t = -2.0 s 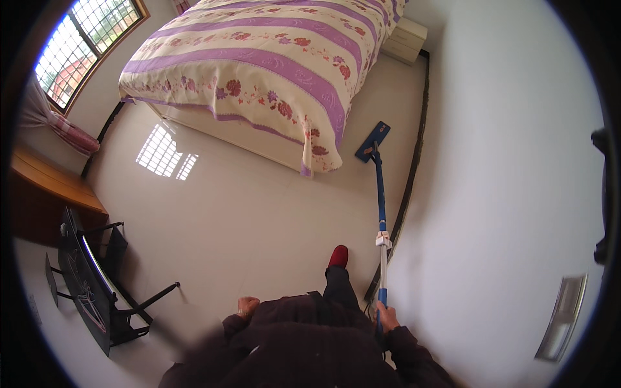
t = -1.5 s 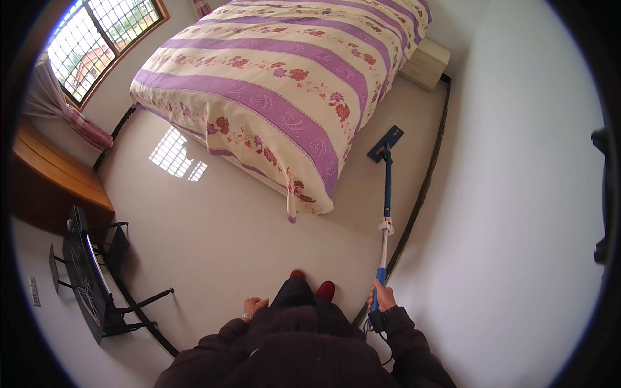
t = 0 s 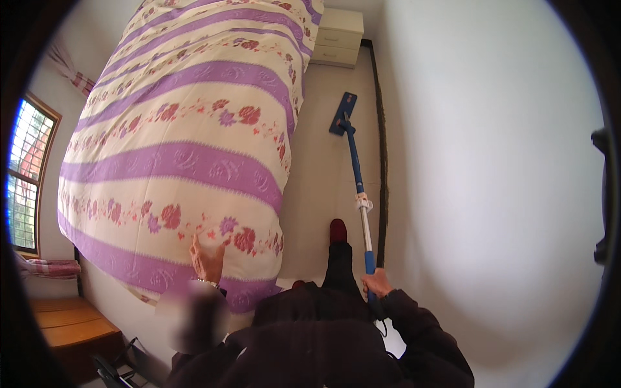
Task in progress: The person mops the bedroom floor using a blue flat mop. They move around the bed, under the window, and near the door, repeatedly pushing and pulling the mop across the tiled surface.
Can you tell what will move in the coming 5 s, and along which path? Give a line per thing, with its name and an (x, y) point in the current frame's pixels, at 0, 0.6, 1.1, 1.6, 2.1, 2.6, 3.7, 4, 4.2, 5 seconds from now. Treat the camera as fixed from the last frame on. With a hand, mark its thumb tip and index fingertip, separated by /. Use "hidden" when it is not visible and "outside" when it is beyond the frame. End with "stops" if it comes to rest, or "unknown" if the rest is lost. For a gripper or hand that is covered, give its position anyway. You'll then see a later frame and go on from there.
blue flat mop: (360, 187) (341, 125) (343, 187) (377, 147) (383, 77) (381, 71) (334, 132) (332, 116) (324, 112) (298, 140)
left hand: (219, 248)/(194, 234) (216, 249)/(187, 239) (215, 227)/(186, 212) (223, 223)/(193, 208) (229, 221)/(195, 214) (226, 227)/(193, 217) (219, 163)/(193, 140) (230, 158)/(204, 139) (224, 162)/(200, 144) (197, 173)/(187, 169)
right hand: (361, 278)/(366, 282) (363, 203)/(368, 206) (372, 283)/(379, 291) (379, 234)/(383, 244) (392, 129)/(395, 138) (388, 119)/(391, 124) (361, 208)/(365, 209) (360, 179)/(365, 180) (352, 172)/(355, 172) (325, 185)/(328, 182)

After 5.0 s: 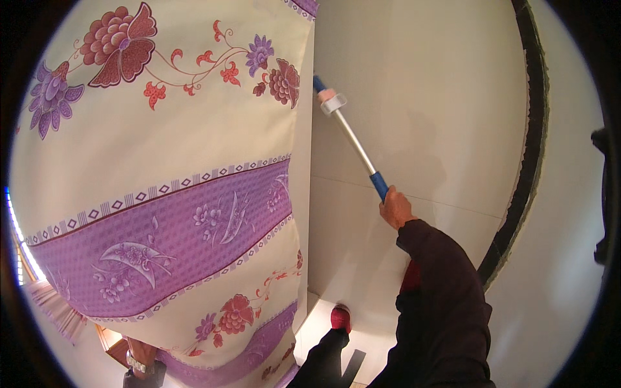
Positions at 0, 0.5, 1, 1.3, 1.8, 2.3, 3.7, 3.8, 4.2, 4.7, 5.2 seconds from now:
blue flat mop: (332, 103) (326, 230) (330, 238) (330, 225) (326, 265) (323, 271) (340, 235) (343, 231) (383, 215) (415, 237) (414, 154)
left hand: (153, 320)/(142, 308) (152, 328)/(142, 318) (152, 322)/(143, 314) (154, 320)/(146, 310) (149, 317)/(142, 307) (145, 319)/(133, 310) (384, 262)/(379, 260) (386, 261)/(381, 258) (410, 269)/(404, 265) (414, 305)/(409, 295) outside
right hand: (383, 202)/(390, 195) (348, 243)/(355, 237) (402, 256)/(419, 245) (423, 240)/(441, 229) (412, 299)/(428, 293) (405, 304)/(422, 301) (415, 303)/(429, 302) (414, 304)/(428, 304) (415, 316)/(423, 320) (393, 351)/(398, 352) (412, 310)/(421, 312)

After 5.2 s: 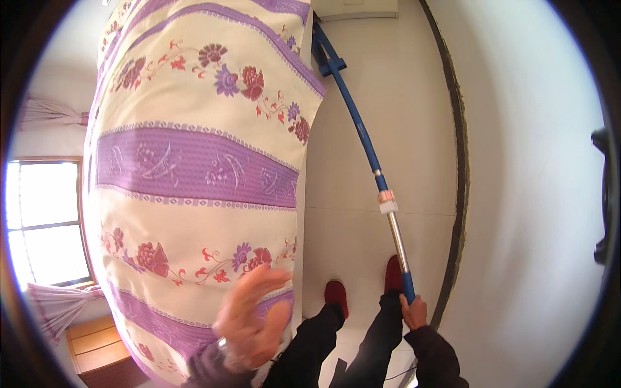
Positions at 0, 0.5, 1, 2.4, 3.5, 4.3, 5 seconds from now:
blue flat mop: (378, 175) (360, 148) (348, 100) (326, 184) (319, 262) (316, 283) (316, 281)
left hand: (281, 305)/(262, 267) (166, 226)/(134, 183) (178, 225)/(149, 185) (152, 213)/(132, 185) (156, 218)/(133, 193) (241, 316)/(217, 274) (359, 285)/(355, 282)
right hand: (403, 297)/(412, 302) (389, 265)/(397, 273) (385, 205)/(391, 209) (347, 202)/(351, 199) (397, 253)/(409, 241) (407, 304)/(421, 295) (408, 299)/(422, 291)

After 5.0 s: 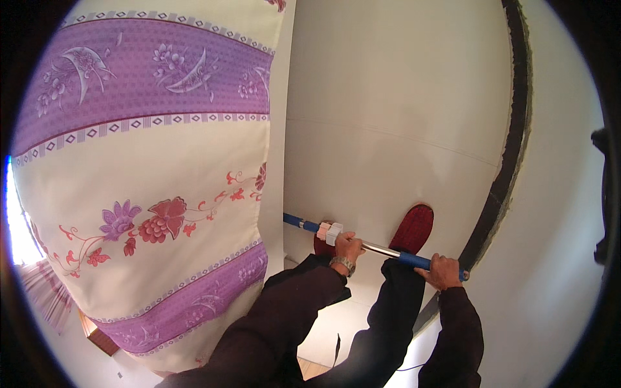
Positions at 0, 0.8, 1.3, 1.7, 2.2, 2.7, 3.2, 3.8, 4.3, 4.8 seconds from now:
blue flat mop: (307, 225) (330, 186) (346, 173) (349, 180) (377, 198) (346, 303) outside outside outside outside
left hand: (361, 238)/(355, 233) (386, 236)/(380, 223) (385, 246)/(382, 232) (368, 273)/(368, 259) (392, 342)/(398, 329) outside outside outside outside outside
right hand: (418, 271)/(436, 265) (407, 277)/(423, 278) (389, 286)/(401, 290) (367, 304)/(372, 306) (391, 311)/(393, 306) (373, 367)/(374, 367) outside outside outside outside

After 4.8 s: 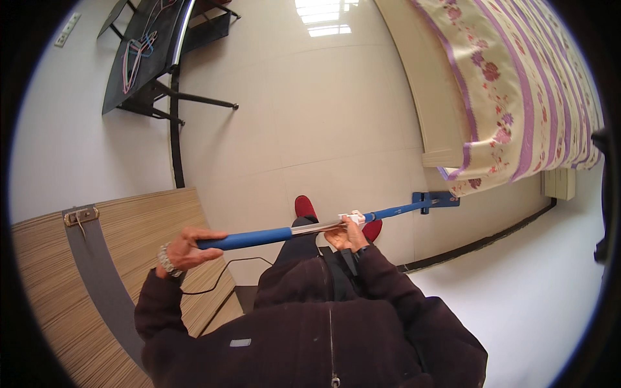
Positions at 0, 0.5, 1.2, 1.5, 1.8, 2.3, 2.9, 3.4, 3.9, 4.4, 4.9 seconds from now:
blue flat mop: (369, 217) (285, 204) (270, 121) (240, 113) (199, 95) (198, 54) (190, 50) (192, 119) (218, 239) (206, 192) (224, 86)
left hand: (219, 255)/(223, 237) (130, 268)/(132, 266) (54, 154)/(61, 163) (65, 137)/(69, 148) (48, 141)/(50, 153) (44, 99)/(45, 113) unknown
right hand: (341, 214)/(328, 220) (257, 217)/(246, 228) (291, 137)/(267, 156) (284, 134)/(276, 136) (231, 105)/(225, 110) (214, 63)/(211, 66) (209, 56)/(204, 59) (215, 124)/(209, 126) (233, 237)/(233, 240) (243, 214)/(237, 206) (253, 111)/(248, 112)

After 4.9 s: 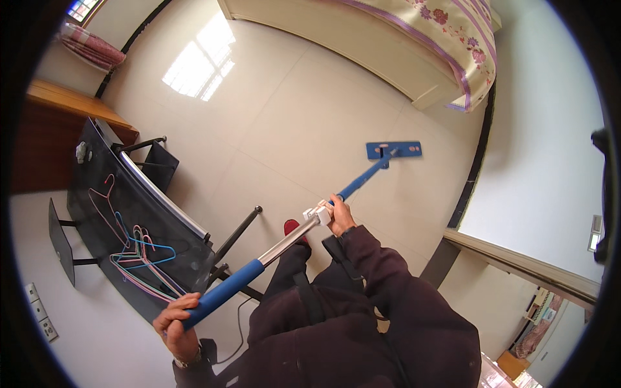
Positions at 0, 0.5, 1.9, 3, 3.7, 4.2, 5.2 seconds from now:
blue flat mop: (335, 202) (336, 181) (354, 138) (250, 148) (293, 104) (243, 68) (184, 29)
left hand: (177, 323)/(190, 315) (217, 330)/(218, 312) (318, 271)/(315, 266) (303, 294)/(282, 271) (295, 246)/(282, 223) (228, 177)/(227, 167) (193, 64)/(190, 73)
right hand: (333, 194)/(325, 200) (323, 188)/(319, 192) (326, 195)/(329, 199) (260, 222)/(265, 226) (279, 175)/(282, 178) (241, 131)/(242, 132) (194, 68)/(195, 67)

